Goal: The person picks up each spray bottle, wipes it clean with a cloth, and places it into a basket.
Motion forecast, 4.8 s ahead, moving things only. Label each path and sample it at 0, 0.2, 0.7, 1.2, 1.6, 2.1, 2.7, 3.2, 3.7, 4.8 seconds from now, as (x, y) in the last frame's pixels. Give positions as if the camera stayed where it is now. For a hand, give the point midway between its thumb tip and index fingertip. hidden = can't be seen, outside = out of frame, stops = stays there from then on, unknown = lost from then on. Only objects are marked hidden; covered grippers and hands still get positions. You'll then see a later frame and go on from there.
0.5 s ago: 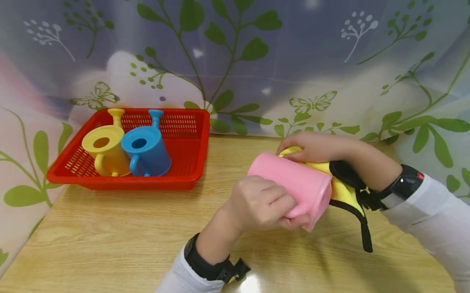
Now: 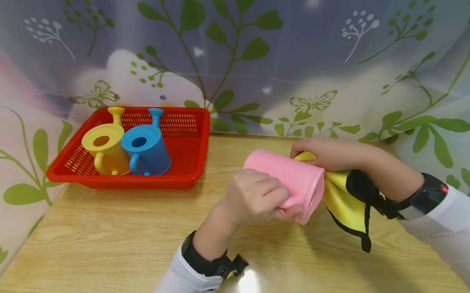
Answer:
pink watering can: (286, 183) (282, 180) (273, 169) (271, 167) (261, 157) (233, 145) (186, 134) (175, 135) (182, 138) hidden
yellow cloth with black trim: (345, 198) (345, 194) (350, 196) (348, 190) (351, 186) (354, 182) (374, 185) (382, 189) (377, 202) hidden
left hand: (286, 197) (282, 194) (275, 187) (273, 186) (252, 163) (206, 137) (176, 140) (177, 139) (184, 148) unknown
right hand: (292, 165) (300, 167) (305, 167) (312, 156) (324, 151) (339, 146) (356, 147) (365, 151) (354, 162) unknown

